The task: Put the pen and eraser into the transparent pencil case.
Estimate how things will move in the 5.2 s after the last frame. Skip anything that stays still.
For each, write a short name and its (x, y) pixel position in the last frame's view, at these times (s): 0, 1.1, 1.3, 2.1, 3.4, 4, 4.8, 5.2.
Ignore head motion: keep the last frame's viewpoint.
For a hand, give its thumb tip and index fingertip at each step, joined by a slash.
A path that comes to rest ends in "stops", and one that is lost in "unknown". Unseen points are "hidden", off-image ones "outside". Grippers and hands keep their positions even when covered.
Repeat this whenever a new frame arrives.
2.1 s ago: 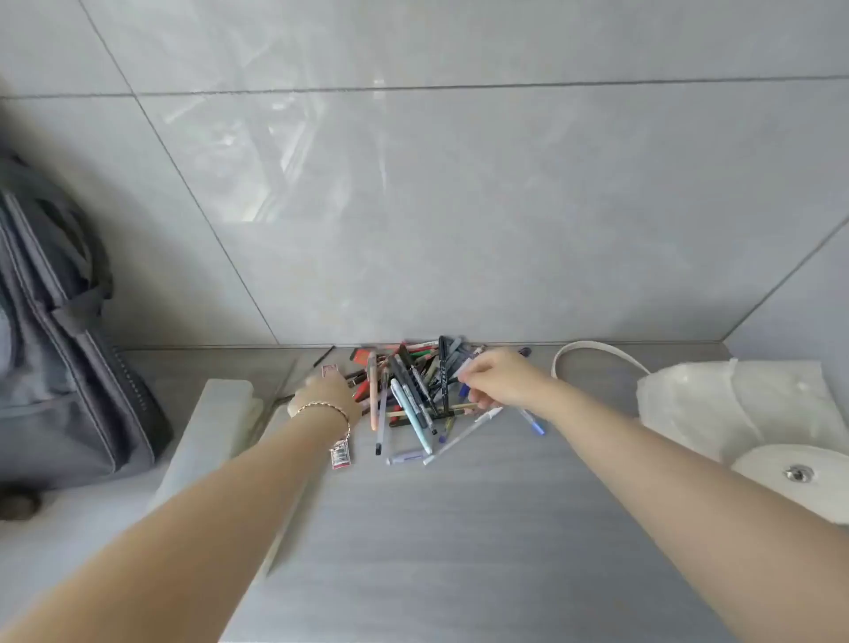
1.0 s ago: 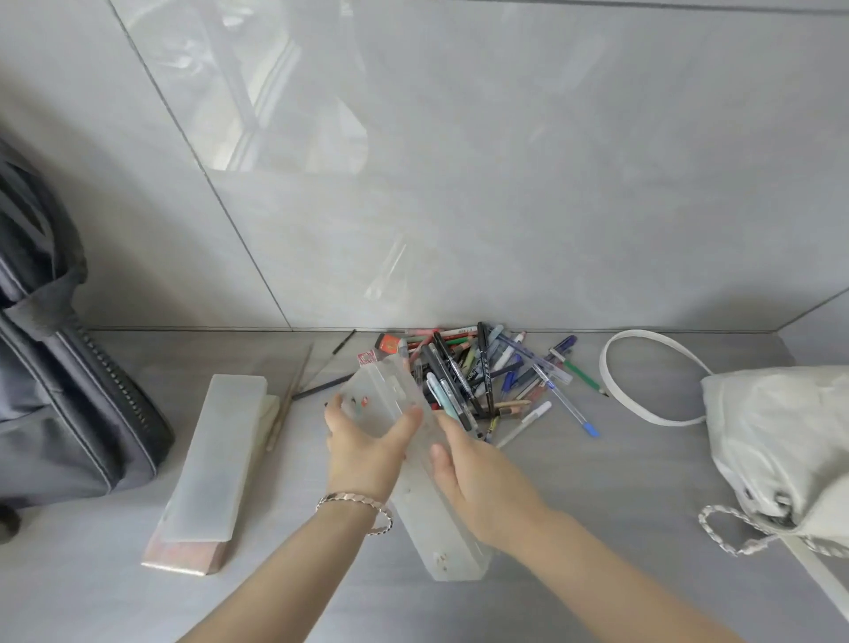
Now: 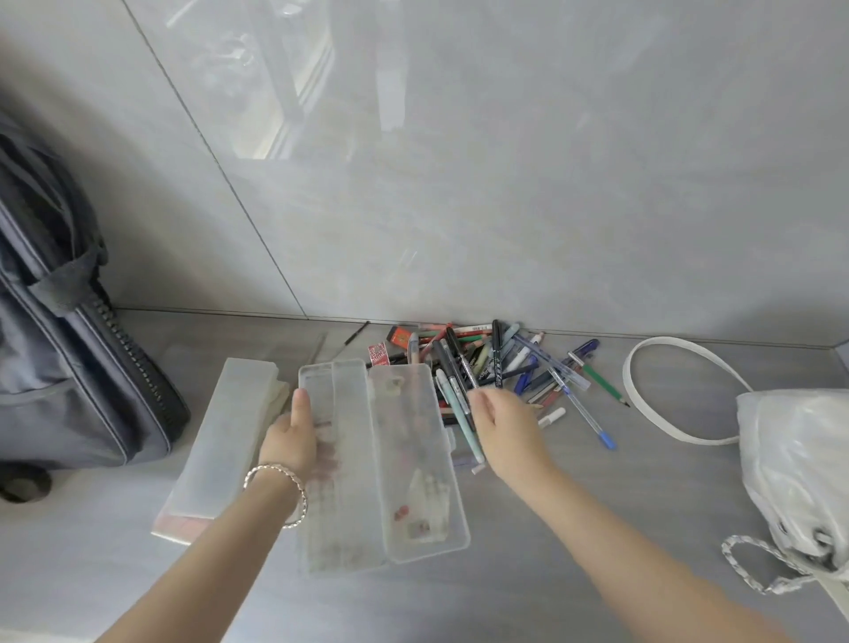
transparent pencil case with stickers: (374, 464) (433, 477) (445, 475) (461, 500) (454, 518) (399, 482) (395, 483) (425, 432)
bunch of black pens: (458, 375) (447, 447) (461, 458) (472, 511) (452, 545) (398, 510) (396, 512) (424, 428)
orange eraser: (399, 337) (399, 337) (399, 337) (399, 337) (399, 337) (399, 337) (389, 324) (397, 438)
left hand: (300, 385)/(304, 405) (361, 403)/(387, 433) (370, 404)/(390, 429) (396, 409)/(416, 436) (397, 412)/(414, 449) (357, 385)/(369, 420) (343, 392)/(360, 430) (344, 385)/(374, 407)
right hand: (473, 395)/(468, 411) (429, 447)/(442, 392) (446, 450)/(458, 409) (448, 471)/(457, 403) (442, 462)/(445, 447) (406, 327)/(402, 323) (392, 335)/(396, 310) (397, 454)/(396, 442)

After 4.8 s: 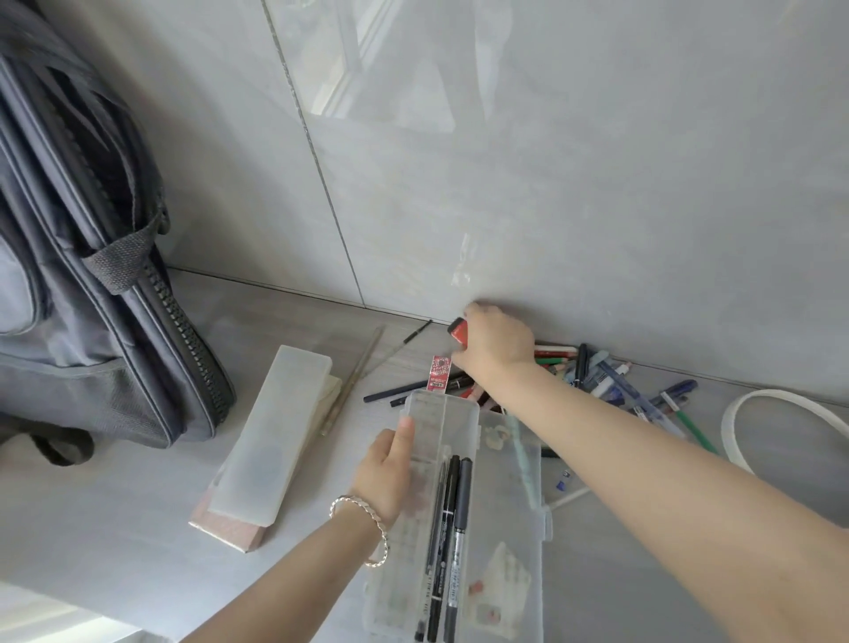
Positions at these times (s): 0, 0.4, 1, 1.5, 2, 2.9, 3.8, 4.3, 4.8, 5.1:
transparent pencil case with stickers: (458, 528) (498, 476) (511, 516) (464, 478) (457, 486) (453, 502) (541, 545) (565, 571) (573, 611) (563, 598)
bunch of black pens: (446, 546) (494, 465) (515, 567) (454, 500) (445, 510) (443, 526) (535, 583) (565, 620) outside (545, 640)
orange eraser: (459, 331) (479, 494) (473, 499) (425, 446) (415, 454) (411, 471) (500, 513) (538, 538) (540, 561) (524, 542)
small pale blue tubes: hidden hidden hidden hidden hidden (599, 368) (528, 420) (541, 435) (529, 439) (523, 441)
left hand: (406, 409)/(418, 452) (415, 410)/(438, 431) (443, 421)/(464, 441) (407, 374)/(406, 385) (402, 381)/(401, 391) (395, 394)/(393, 402) (471, 417)/(492, 441) (509, 433)/(519, 461) (521, 446)/(544, 483) (509, 440)/(524, 432)
right hand: (461, 344)/(468, 316) (479, 515)/(476, 496) (481, 507)/(468, 485) (523, 351)/(510, 342) (536, 342)/(527, 333) (591, 377)/(595, 397) (503, 419)/(519, 441) (524, 419)/(535, 435) (573, 420)/(534, 418) (548, 454)/(533, 399)

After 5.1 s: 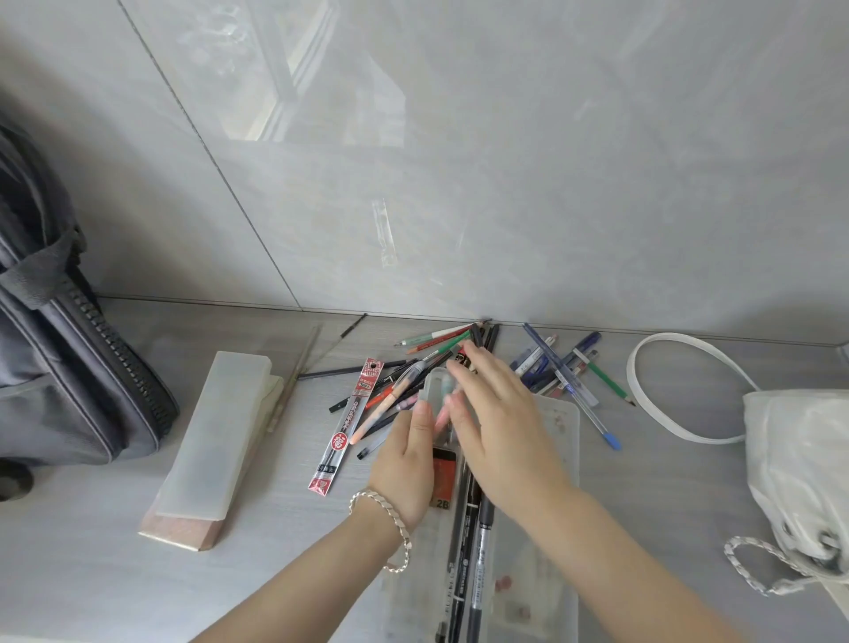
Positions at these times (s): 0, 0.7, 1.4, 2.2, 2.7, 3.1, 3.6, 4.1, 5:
transparent pencil case with stickers: (480, 520) (457, 517) (411, 492) (437, 468) (385, 455) (298, 466) (303, 478) (328, 468) (403, 455)
bunch of black pens: (467, 557) (444, 542) (396, 513) (444, 492) (380, 448) (288, 489) (292, 502) (320, 493) (406, 443)
orange eraser: (443, 479) (432, 478) (372, 466) (393, 461) (342, 453) (255, 451) (257, 464) (282, 458) (368, 449)
small pale blue tubes: (436, 394) (446, 408) (389, 407) (373, 402) (319, 395) (249, 396) (254, 407) (276, 400) (342, 392)
small yellow tube: hidden hidden hidden (438, 412) (367, 527) (253, 545) (254, 553) (288, 549) (414, 536)
small purple tube: hidden hidden hidden hidden hidden (451, 472) (451, 472) (442, 465) (395, 532)
left hand: (420, 392)/(441, 389) (428, 390)/(450, 399) (363, 387)/(389, 399) (349, 397)/(362, 409) (288, 397)/(300, 400) (212, 392)/(231, 395) (216, 402)/(240, 410) (239, 396)/(266, 401) (324, 379)/(356, 410)
right hand: (445, 392)/(441, 356) (456, 395)/(445, 390) (470, 358)/(478, 371) (427, 422)/(423, 383) (366, 546)/(361, 507) (434, 379)/(420, 378) (407, 400)/(404, 387) (452, 457)/(443, 444) (400, 486)/(382, 473)

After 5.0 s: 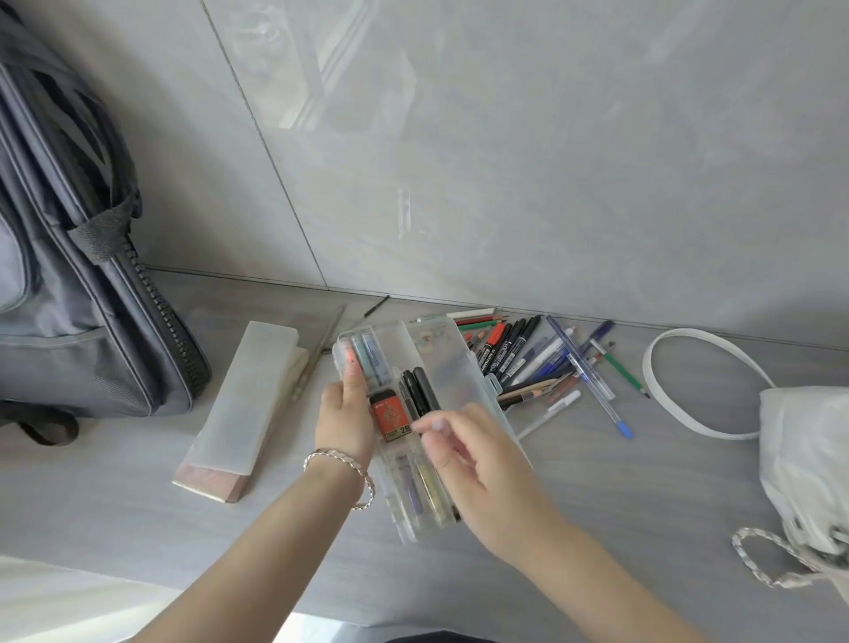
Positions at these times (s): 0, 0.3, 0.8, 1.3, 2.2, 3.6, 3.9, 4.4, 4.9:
transparent pencil case with stickers: (422, 422) (436, 423) (441, 415) (441, 417) (438, 431) (449, 436) (440, 446) (476, 462) (474, 463)
bunch of black pens: (424, 411) (432, 400) (441, 415) (442, 441) hidden (400, 462) (388, 468) (422, 493) (422, 491)
orange eraser: (389, 414) (400, 414) (403, 415) (388, 412) hidden (429, 431) (420, 440) (435, 449) (453, 459)
small pale blue tubes: (367, 359) (377, 361) (379, 359) (369, 353) hidden (425, 362) (417, 374) hidden hidden
clear pen with blue cap: (601, 399) (601, 399) (601, 399) (601, 399) (601, 399) (584, 374) (557, 369) (457, 441) (537, 435)
blue pen with white label: (577, 354) (577, 354) (577, 354) (577, 354) (577, 354) (566, 348) (533, 373) (468, 493) (472, 481)
left hand: (352, 343)/(378, 379) (363, 343)/(387, 378) (359, 345)/(390, 375) (345, 352)/(364, 357) (435, 371)/(428, 390) (384, 354)/(389, 373) (377, 362)/(376, 381) (420, 366)/(447, 395) (410, 370)/(411, 372)
right hand: (422, 438)/(403, 430) (431, 435)/(396, 436) (417, 480)/(410, 471) (549, 403)/(506, 411) (443, 465)/(456, 427) (591, 389)/(599, 369) (583, 369)/(563, 359) (505, 432)/(442, 417) (539, 431)/(494, 407)

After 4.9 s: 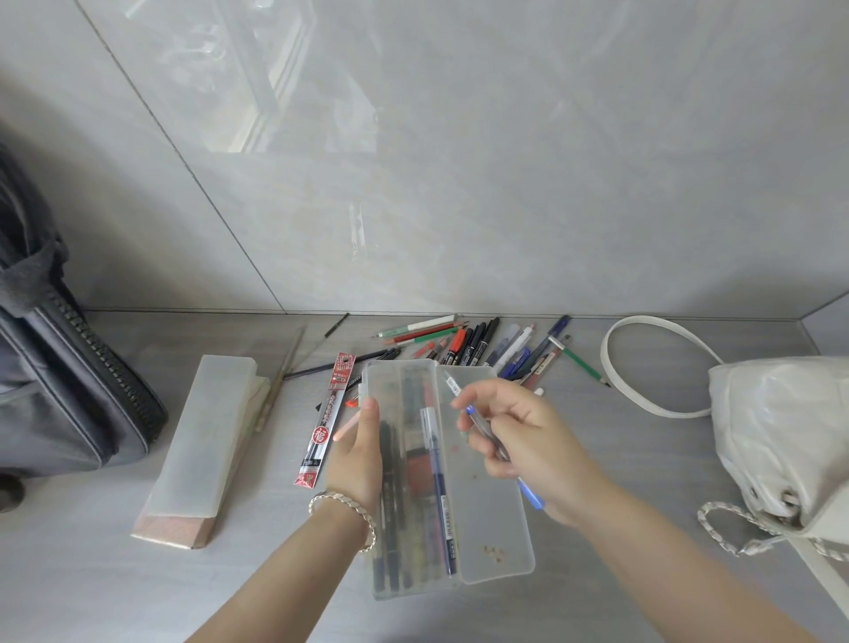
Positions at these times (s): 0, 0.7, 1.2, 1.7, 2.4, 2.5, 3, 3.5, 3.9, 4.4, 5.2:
transparent pencil case with stickers: (440, 475) (450, 463) (450, 459) (430, 447) (422, 456) (428, 457) (430, 446) (442, 463) (425, 469) (387, 464) (377, 462)
bunch of black pens: (390, 510) (412, 511) (405, 493) (385, 472) (378, 483) (385, 488) hidden hidden hidden hidden hidden
clear pen with blue cap: (494, 441) (429, 465) (447, 482) (427, 464) (418, 473) (425, 476) (426, 481) (427, 486) (427, 491) (382, 488) (373, 483)
blue pen with white label: (440, 493) (451, 485) (458, 480) (436, 458) (428, 466) (435, 471) (436, 475) (437, 480) (438, 483) (395, 478) (385, 474)
dark blue gel pen: (545, 343) (545, 343) (545, 343) (540, 343) (543, 325) (504, 340) (434, 463) (423, 476) (415, 487) (370, 484) (362, 482)
red gel pen: (541, 367) (541, 367) (541, 367) (538, 383) (573, 369) (550, 374) (434, 386) (423, 471) (400, 489) (357, 485) (348, 485)
white pen: (529, 410) (529, 410) (529, 410) (529, 410) (529, 410) (529, 410) (529, 410) (529, 410) (529, 410) (503, 464) (442, 350)
light blue pen: (451, 403) (451, 403) (451, 403) (451, 403) (451, 403) (451, 403) (451, 403) (451, 403) (451, 403) (451, 403) (436, 390)
left hand: (366, 389)/(371, 390) (383, 381)/(416, 406) (381, 377)/(411, 401) (360, 371)/(382, 401) (351, 380)/(381, 401) (356, 381)/(377, 389) (375, 367)/(403, 391) (373, 387)/(410, 410) (355, 392)/(390, 407) (312, 396)/(339, 417) (300, 400)/(338, 417)
right hand: (497, 436)/(447, 419) (406, 476)/(418, 401) (444, 408)/(442, 379) (540, 341)/(542, 354) (543, 303)/(544, 317) (495, 308)/(503, 309) (425, 392)/(425, 358) (396, 431)/(384, 386) (452, 393)/(442, 373) (527, 428)/(524, 429) (420, 361)/(434, 356)

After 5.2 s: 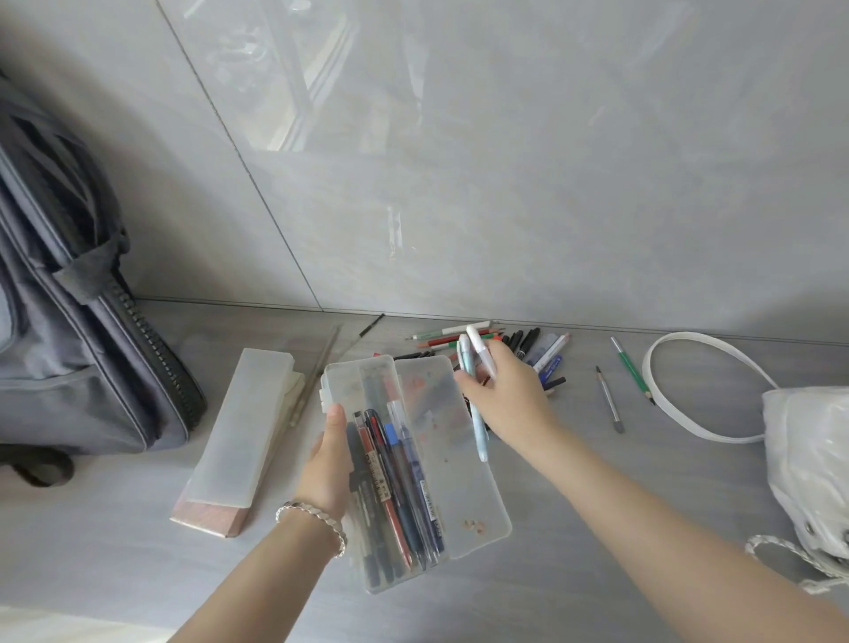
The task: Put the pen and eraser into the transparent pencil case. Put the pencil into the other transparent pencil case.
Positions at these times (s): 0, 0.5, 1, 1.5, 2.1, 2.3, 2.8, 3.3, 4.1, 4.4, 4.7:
transparent pencil case with stickers: (411, 467) (443, 454) (479, 457) (484, 454) (469, 487) (467, 496) (428, 478) (307, 482) (295, 496) stops
plain frosted pencil case: (240, 427) (240, 427) (240, 427) (240, 427) (240, 427) (240, 427) (240, 427) (240, 427) (450, 478) (504, 496) (467, 490)
dark blue gel pen: (395, 485) (462, 466) hidden hidden hidden hidden hidden hidden hidden hidden hidden
red gel pen: (385, 488) (452, 471) (448, 453) (443, 435) hidden hidden hidden hidden hidden hidden hidden
white pen: (484, 358) (497, 438) (437, 442) (435, 503) hidden hidden hidden hidden hidden hidden hidden
light blue pen: (474, 398) (443, 482) (447, 498) (452, 516) (447, 519) (445, 525) hidden hidden hidden hidden hidden
left hand: (338, 399)/(373, 418) (395, 385)/(439, 398) (414, 388)/(454, 404) (412, 368)/(439, 388) (420, 387)/(463, 422) (467, 434)/(459, 436) (478, 500)/(407, 420) (339, 487)/(278, 449) (486, 475)/(446, 426) (515, 496)/(511, 453) (428, 442)/(456, 449)
right hand: (459, 367)/(473, 363) (474, 373)/(457, 332) (430, 460)/(420, 407) (454, 476)/(430, 455) (458, 488)/(481, 421) (469, 473)/(467, 435) (437, 470)/(439, 452) (439, 484)/(426, 481) (467, 410)/(453, 397) (520, 404)/(478, 430) (533, 424)/(500, 418)

